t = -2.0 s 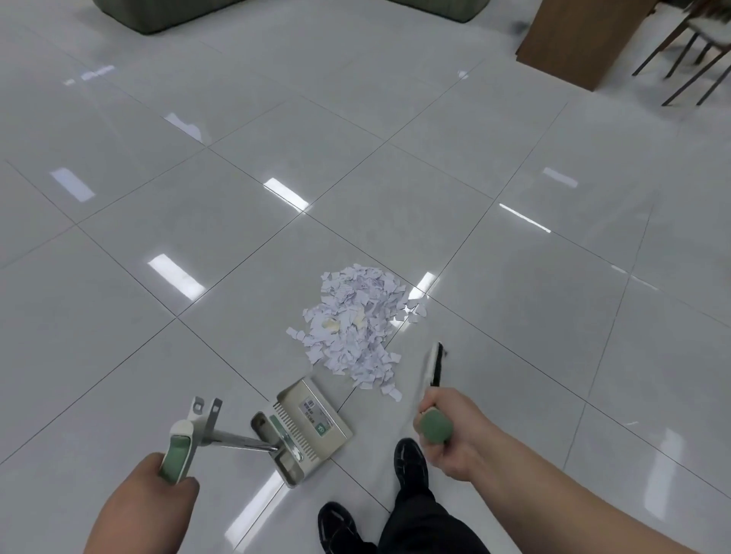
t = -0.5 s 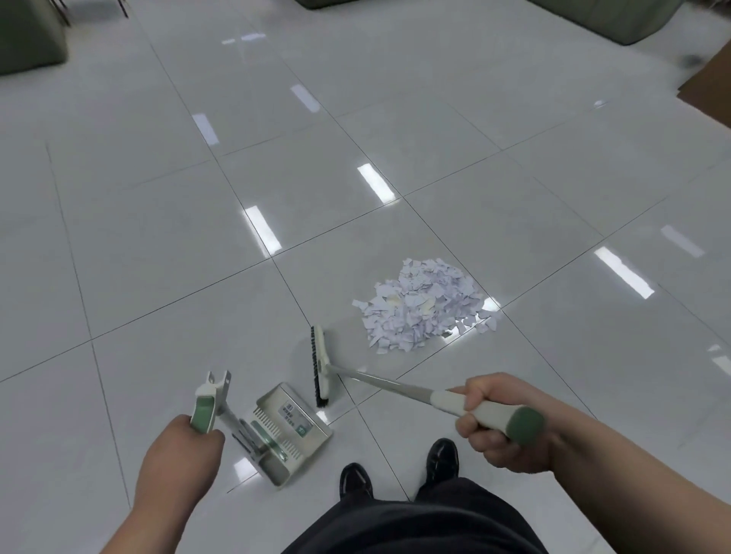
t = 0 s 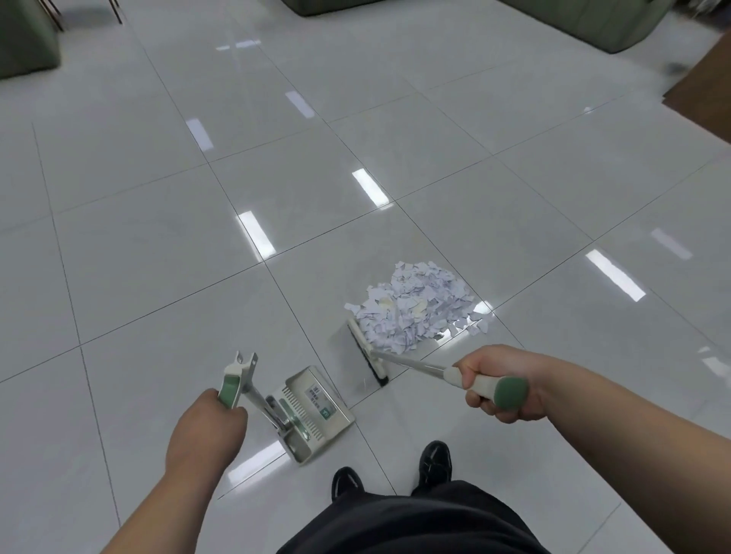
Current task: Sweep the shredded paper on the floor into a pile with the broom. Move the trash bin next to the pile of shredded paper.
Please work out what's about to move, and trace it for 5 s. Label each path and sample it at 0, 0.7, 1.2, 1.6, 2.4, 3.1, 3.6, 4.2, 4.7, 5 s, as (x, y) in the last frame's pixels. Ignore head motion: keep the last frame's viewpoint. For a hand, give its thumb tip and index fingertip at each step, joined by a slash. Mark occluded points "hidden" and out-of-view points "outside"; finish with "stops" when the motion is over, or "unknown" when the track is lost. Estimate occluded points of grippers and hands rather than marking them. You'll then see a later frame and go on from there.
white and green broom: (413, 366) (458, 344) (582, 303) outside outside outside outside outside outside outside
long-handled dustpan: (307, 415) (321, 386) (340, 388) stops
left hand: (227, 414)/(225, 419) (293, 364)/(262, 367) (386, 316)/(381, 299) (623, 243)/(619, 232) outside outside outside outside outside outside
right hand: (466, 387)/(454, 381) (543, 383)/(502, 366) (718, 313)/(638, 305) outside outside outside outside outside outside outside

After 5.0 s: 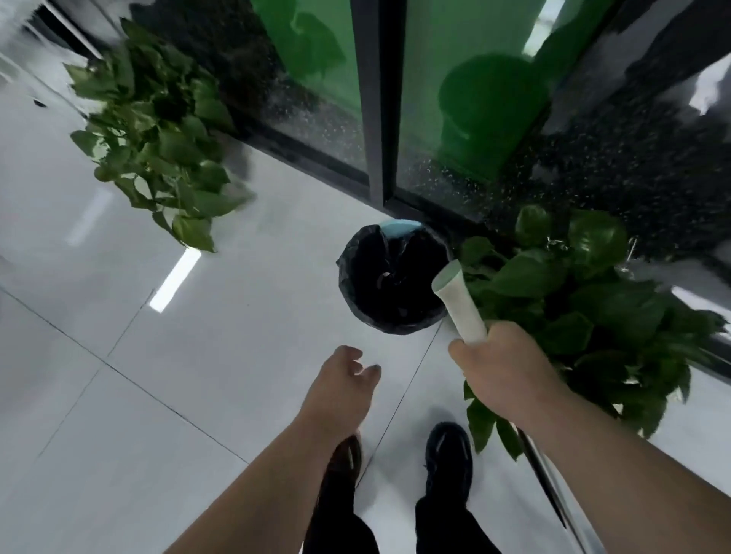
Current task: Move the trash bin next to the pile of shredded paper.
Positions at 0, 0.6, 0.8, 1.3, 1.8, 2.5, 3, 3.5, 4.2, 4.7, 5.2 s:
white and green broom: (535, 457) (483, 404) (508, 425) hidden hidden hidden hidden hidden hidden hidden hidden
teal trash bin with black liner: (395, 276) (393, 276) (400, 302) (666, 314) hidden hidden hidden hidden hidden outside outside
left hand: (373, 364)/(362, 352) (371, 316)/(375, 321) (366, 332)/(374, 336) (583, 402)/(544, 488) unknown
right hand: (454, 349)/(469, 364) (437, 324)/(445, 333) (457, 327)/(466, 338) unknown

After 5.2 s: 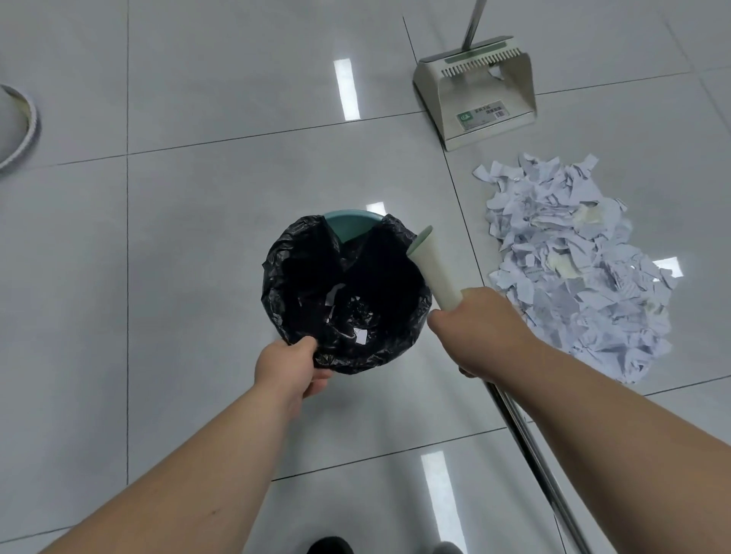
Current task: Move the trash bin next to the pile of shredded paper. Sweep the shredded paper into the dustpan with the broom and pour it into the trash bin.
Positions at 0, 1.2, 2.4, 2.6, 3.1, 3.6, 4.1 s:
long-handled dustpan: (475, 90) (475, 90) (475, 90) (475, 90) (475, 90) (475, 90) outside

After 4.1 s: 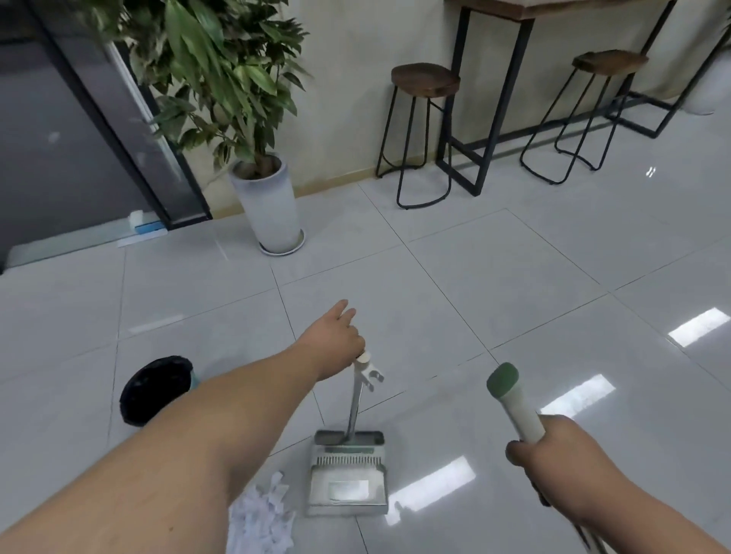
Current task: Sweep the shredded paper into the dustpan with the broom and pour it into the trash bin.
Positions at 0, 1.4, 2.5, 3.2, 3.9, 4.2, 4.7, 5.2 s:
white and green broom: (583, 532) outside outside outside outside outside outside outside
long-handled dustpan: (348, 468) outside outside outside outside outside outside outside
pile of shredded white paper: (259, 520) (259, 520) (259, 520) outside outside outside outside outside
left hand: (338, 344)/(342, 340) outside outside outside outside outside outside outside
right hand: (515, 461)/(538, 454) outside outside outside outside outside outside outside

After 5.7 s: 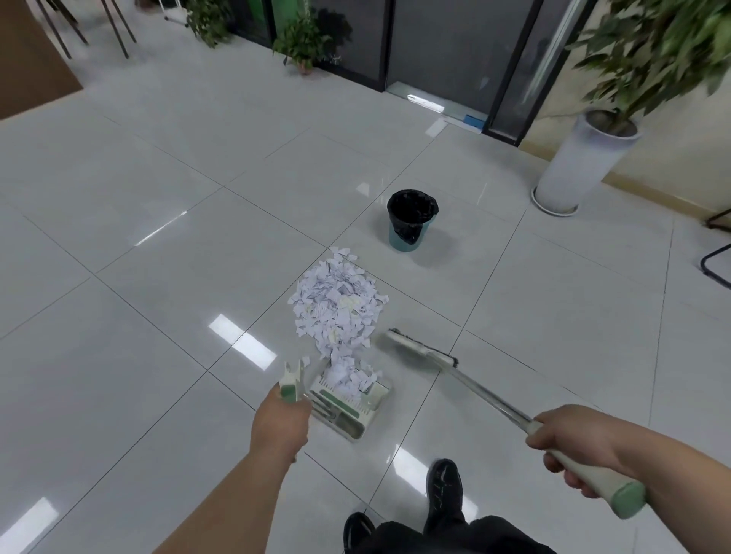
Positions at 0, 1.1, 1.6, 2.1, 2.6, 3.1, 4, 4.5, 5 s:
white and green broom: (485, 395) (540, 217) (568, 160) (589, 162) (587, 165) (579, 164) (564, 166) (511, 170) (459, 195)
long-handled dustpan: (346, 403) (446, 169) (487, 93) (471, 94) (474, 97) (471, 115) (460, 91) (407, 137) (349, 256)
left hand: (300, 402)/(306, 390) (383, 187)/(388, 176) (456, 101)/(455, 89) (473, 133)/(476, 112) (463, 145)/(474, 134) (459, 190)/(463, 186) (430, 157)/(431, 158) (386, 206)/(394, 214) (349, 324)/(360, 330)
right hand: (537, 448)/(540, 450) (554, 217)/(547, 215) (572, 136)/(572, 138) (598, 144)/(595, 146) (604, 151)/(600, 148) (596, 149)/(594, 151) (563, 153)/(575, 156) (532, 182)/(516, 186) (476, 214)/(475, 207)

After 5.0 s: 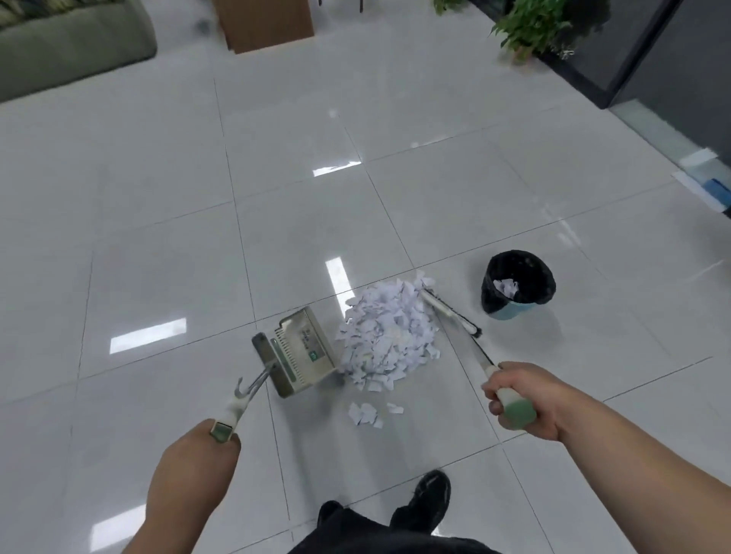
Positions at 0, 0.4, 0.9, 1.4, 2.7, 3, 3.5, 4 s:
white and green broom: (481, 353) (427, 412) (357, 458) (364, 461) (314, 450) (339, 479) (331, 530) (309, 494)
long-handled dustpan: (294, 353) (271, 428) (256, 457) (267, 429) (238, 424) (231, 432) (252, 465) (260, 465)
pile of shredded white paper: (388, 331) (388, 331) (356, 344) (356, 340) (311, 343) (296, 356) (305, 382) (286, 366)
left hand: (220, 438)/(221, 453) (187, 482)/(184, 493) (191, 483)/(186, 491) (238, 415)/(238, 423) (206, 400)/(206, 404) (200, 411)/(199, 413) (223, 446)/(213, 451) (220, 452)/(213, 455)
right hand: (484, 394)/(492, 382) (433, 473)/(429, 469) (382, 531)/(377, 515) (368, 544)/(365, 527) outside/(340, 532) outside outside outside

